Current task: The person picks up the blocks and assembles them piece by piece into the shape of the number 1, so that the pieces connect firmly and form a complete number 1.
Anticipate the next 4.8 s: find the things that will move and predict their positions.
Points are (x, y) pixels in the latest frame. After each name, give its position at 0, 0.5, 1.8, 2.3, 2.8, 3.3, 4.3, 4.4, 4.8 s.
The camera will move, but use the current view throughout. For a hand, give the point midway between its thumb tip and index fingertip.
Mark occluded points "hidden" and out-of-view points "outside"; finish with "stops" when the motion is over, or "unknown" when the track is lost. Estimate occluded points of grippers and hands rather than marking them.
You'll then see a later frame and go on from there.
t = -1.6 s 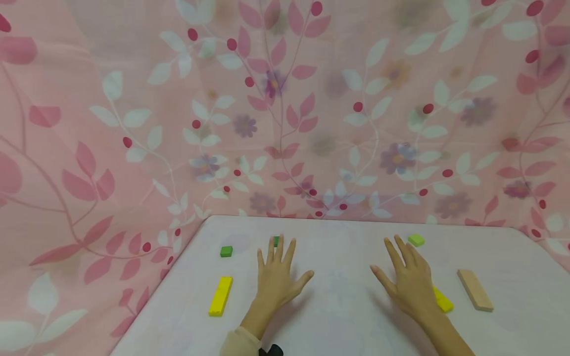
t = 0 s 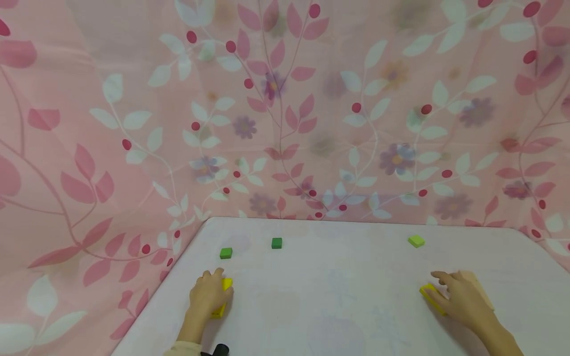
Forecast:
long yellow block: (223, 297) (222, 298) (223, 295) (236, 292) (262, 287) (280, 285) (309, 286) (312, 286) (325, 288)
left hand: (223, 283) (223, 290) (216, 306) (227, 301) (254, 294) (271, 292) (300, 292) (303, 292) (315, 293)
right hand: (430, 285) (431, 294) (430, 296) stops

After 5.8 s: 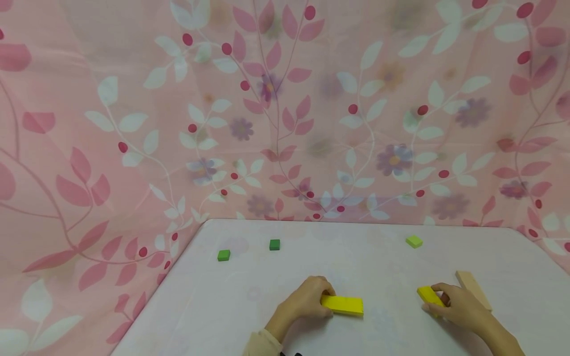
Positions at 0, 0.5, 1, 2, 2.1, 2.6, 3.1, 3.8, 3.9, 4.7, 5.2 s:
short yellow block: (432, 300) (433, 300) (433, 302) (404, 283) (398, 280) (380, 276) (361, 279) (346, 286) (344, 287) (342, 289) (340, 289)
right hand: (427, 299) (425, 298) (432, 303) (402, 286) (397, 284) (378, 280) (359, 282) (344, 286) (342, 287) (341, 290) (338, 289)

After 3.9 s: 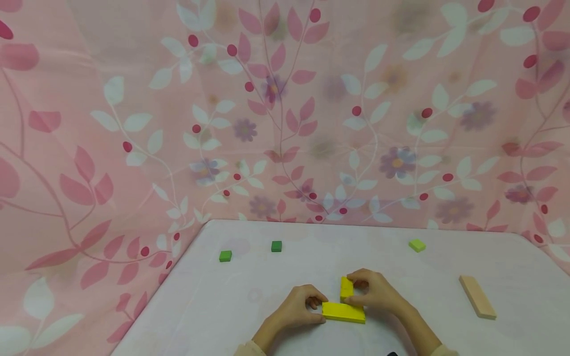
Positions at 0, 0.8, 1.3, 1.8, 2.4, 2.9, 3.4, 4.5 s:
right hand: (345, 290) (343, 293) (340, 292) (343, 293) (380, 284) (431, 282) (452, 281) unknown

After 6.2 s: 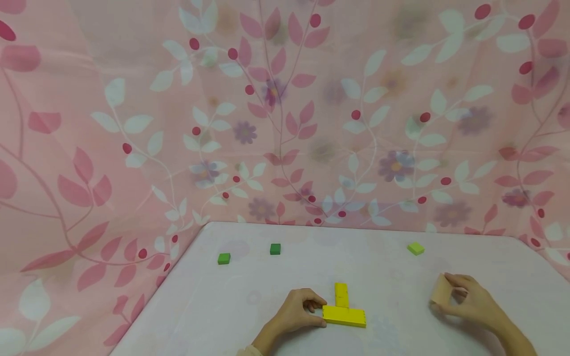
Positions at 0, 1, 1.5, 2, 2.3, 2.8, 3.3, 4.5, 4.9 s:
plain wooden block: (442, 292) (395, 276) (375, 273) (365, 268) (362, 266) (358, 265) (349, 262) hidden (339, 268)
right hand: (442, 292) (393, 277) (373, 274) (363, 269) (360, 268) (355, 266) (348, 264) unknown

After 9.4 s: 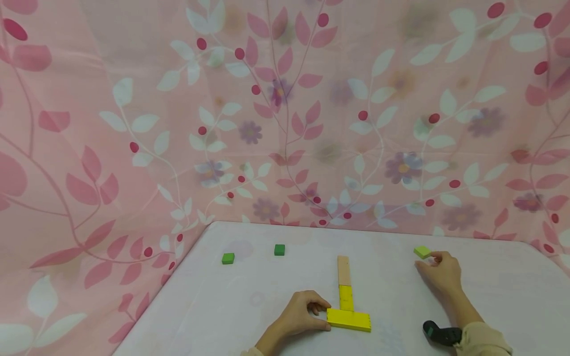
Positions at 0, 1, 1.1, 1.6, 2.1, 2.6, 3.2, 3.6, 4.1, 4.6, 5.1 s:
small lime-green block: (422, 252) (420, 251) (420, 251) (418, 252) (409, 251) (405, 250) (393, 248) (387, 246) (382, 245) (376, 244) (372, 243)
right hand: (425, 261) (423, 255) (423, 255) (421, 254) (413, 252) (409, 252) (398, 249) (392, 248) (385, 247) (380, 246) (375, 245)

